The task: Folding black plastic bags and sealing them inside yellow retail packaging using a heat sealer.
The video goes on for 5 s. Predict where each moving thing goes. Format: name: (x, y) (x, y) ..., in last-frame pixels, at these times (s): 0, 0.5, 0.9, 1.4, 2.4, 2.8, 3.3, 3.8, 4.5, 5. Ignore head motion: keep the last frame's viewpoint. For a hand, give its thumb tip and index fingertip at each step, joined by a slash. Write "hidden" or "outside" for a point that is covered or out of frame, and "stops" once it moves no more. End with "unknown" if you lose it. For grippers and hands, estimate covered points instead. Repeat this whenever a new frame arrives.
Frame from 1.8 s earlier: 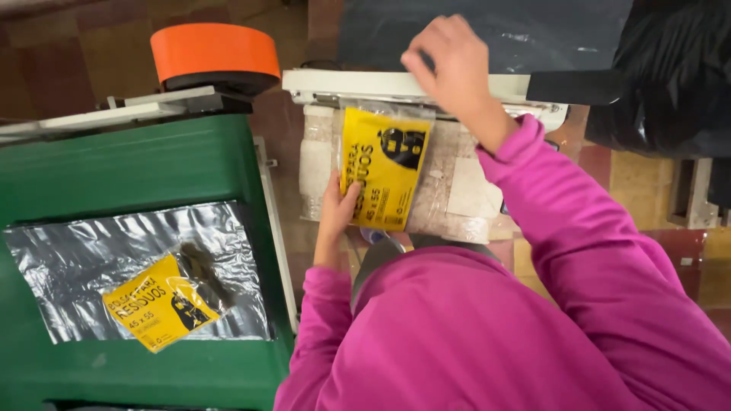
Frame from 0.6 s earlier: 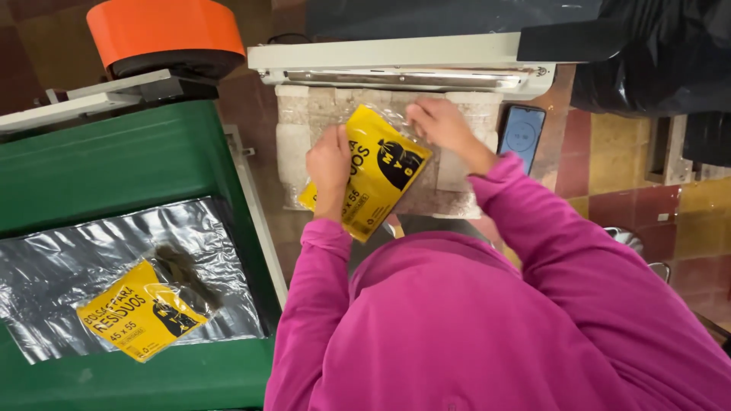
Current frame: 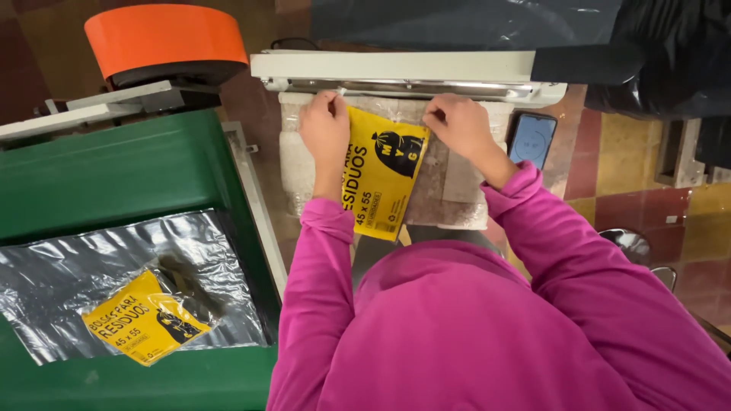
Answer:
yellow packet of bin bags: (380, 169) (376, 150) (369, 139) (365, 137) (360, 135) (360, 133) (360, 134) (364, 134) (369, 128) (358, 143)
white heat sealer arm with black handle: (445, 65) (445, 65) (445, 65) (442, 66) (423, 69) (421, 68) (422, 68) (423, 66) (446, 60) (440, 66)
left hand: (338, 97)/(336, 98) (325, 99)/(319, 103) (317, 83)/(309, 98) (313, 87)/(305, 94) (395, 104)/(380, 83) (397, 123)/(378, 96) (397, 147)/(358, 117) (404, 140)/(366, 105) (397, 173)/(350, 138) (342, 144)/(313, 143)
right hand: (426, 119)/(431, 116) (421, 81)/(428, 83) (416, 86)/(425, 87) (391, 37)/(409, 29) (385, 54)/(414, 40) (383, 58)/(415, 46) (382, 59)/(417, 43) (385, 57)/(420, 40) (393, 55)/(426, 42) (389, 59)/(419, 44)

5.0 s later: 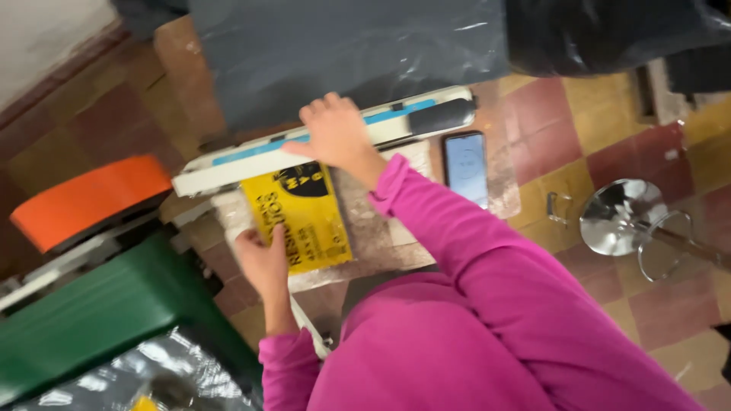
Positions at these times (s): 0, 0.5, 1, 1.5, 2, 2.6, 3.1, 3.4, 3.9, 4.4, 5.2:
yellow packet of bin bags: (297, 217) (290, 222) (286, 224) (283, 224) (294, 230) outside outside outside outside outside outside
white heat sealer arm with black handle: (327, 148) (340, 139) (337, 134) (336, 133) (334, 133) (343, 134) (332, 119) stops
left hand: (279, 225)/(254, 230) (270, 224)/(265, 227) (281, 230)/(273, 228) (280, 230)/(272, 228) (302, 243)/(294, 240) (275, 403)/(255, 393) outside outside outside outside outside
right hand: (287, 147)/(313, 121) (285, 145)/(313, 124) (288, 145)/(312, 127) (287, 145)/(312, 127) (283, 144)/(309, 126) (253, 188)/(264, 176) outside outside outside outside outside

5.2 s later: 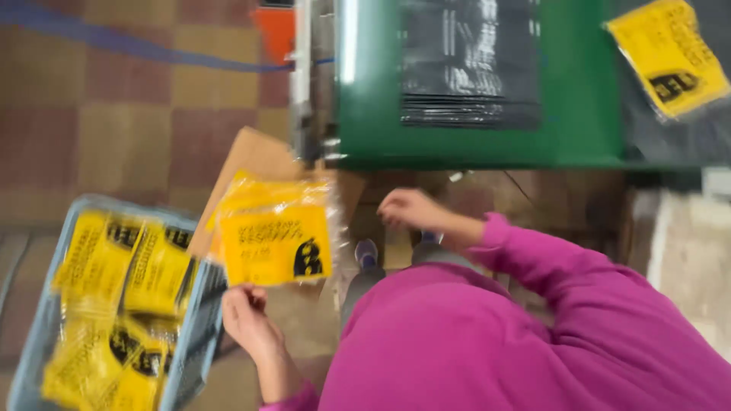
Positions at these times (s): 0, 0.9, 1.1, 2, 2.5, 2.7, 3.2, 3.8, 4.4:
yellow packet of bin bags: (669, 57) (686, 57) outside (719, 260) (707, 248) (681, 246) (708, 264) (729, 268) outside
left hand: (235, 290)/(248, 292) (635, 119)/(635, 125) (720, 48)/(717, 49) outside outside/(726, 218) outside/(725, 222) outside outside (726, 297)/outside
right hand: (387, 212)/(383, 212) (696, 100)/(693, 107) outside outside outside outside outside/(725, 293) outside outside

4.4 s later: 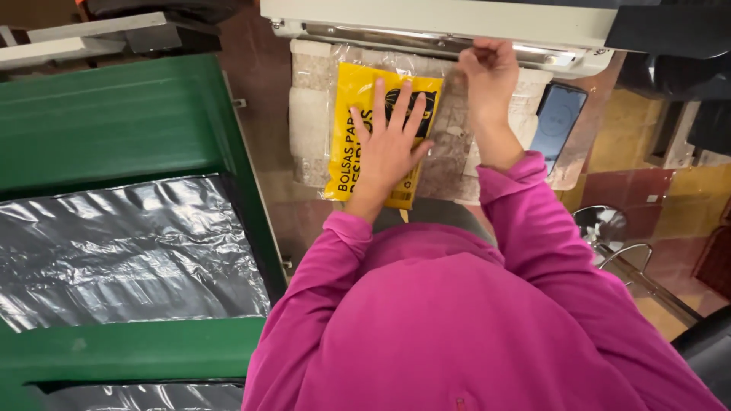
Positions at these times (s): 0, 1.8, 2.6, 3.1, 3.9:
yellow packet of bin bags: (383, 132) (394, 109) (380, 108) (381, 105) (388, 101)
white heat sealer arm with black handle: (503, 21) (468, 29) (435, 27) (445, 31) (445, 25)
left hand: (430, 146)/(422, 96) (339, 57)/(330, 50) (426, 80)/(400, 48) (429, 103)/(367, 67) (422, 137)/(353, 113)
right hand: (461, 56)/(471, 45) outside (413, 1)/(439, 7) (418, 2)/(440, 7) outside/(446, 3)

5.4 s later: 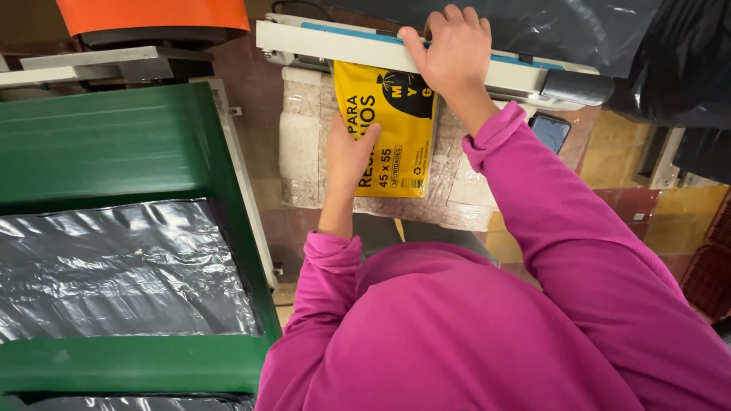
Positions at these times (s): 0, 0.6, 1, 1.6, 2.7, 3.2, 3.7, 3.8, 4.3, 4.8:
yellow packet of bin bags: (385, 129) (385, 130) (387, 131) (386, 132) (350, 204) (346, 243) (357, 237) (357, 237) (360, 213) (352, 240)
white heat sealer arm with black handle: (436, 62) (435, 63) (436, 62) (434, 62) (478, 62) stops
left hand: (377, 126)/(357, 114) (377, 127)/(359, 117) (381, 128)/(362, 120) (368, 116)/(359, 104) (336, 216)/(321, 187) (292, 164)/(294, 161) (343, 151)/(338, 147) (342, 151)/(337, 146) (338, 151)/(333, 148) (318, 155)/(320, 151)
right hand: (407, 32)/(430, 36) (408, 34)/(430, 36) (407, 33)/(429, 35) (407, 33)/(430, 39) (384, 125)/(394, 93) (390, 179)/(386, 182) (399, 197)/(409, 171) (421, 196)/(436, 165) (369, 229)/(379, 217) (382, 238)/(386, 237)

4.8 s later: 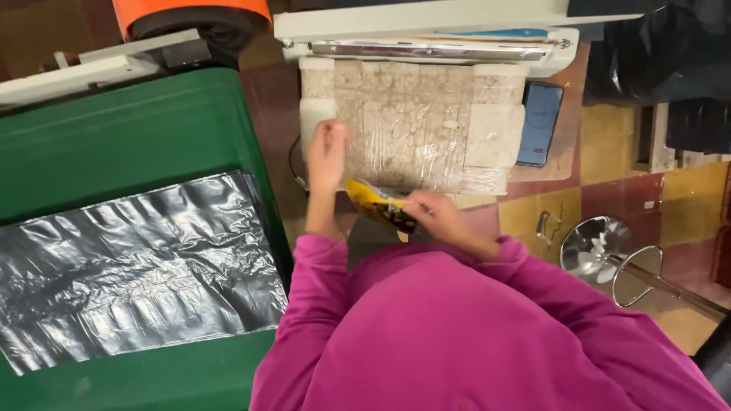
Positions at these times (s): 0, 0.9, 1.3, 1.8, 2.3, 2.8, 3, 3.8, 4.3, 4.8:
yellow packet of bin bags: (380, 205) (384, 165) (382, 164) (378, 166) (386, 160) (399, 112) (399, 102) (401, 92) stops
white heat sealer arm with black handle: (468, 14) (468, 14) (468, 14) (468, 14) (468, 14) (468, 14) (468, 14) (468, 14) (459, 22) (436, 33)
left hand: (341, 126)/(341, 126) (332, 122)/(334, 115) (331, 119)/(332, 114) (330, 120)/(331, 115) (337, 108)/(339, 102) (348, 54)/(337, 58) (349, 48)/(338, 60) (351, 49)/(346, 49) (349, 48)/(342, 54) (348, 50)/(341, 55)
right hand: (408, 206)/(411, 208) (428, 44)/(427, 51) (437, 36)/(433, 38) (469, 114)/(460, 118) (450, 127)/(458, 97) (437, 54)/(438, 57) (439, 42)/(445, 43) (405, 74)/(421, 32) outside (428, 7)/(446, 13)

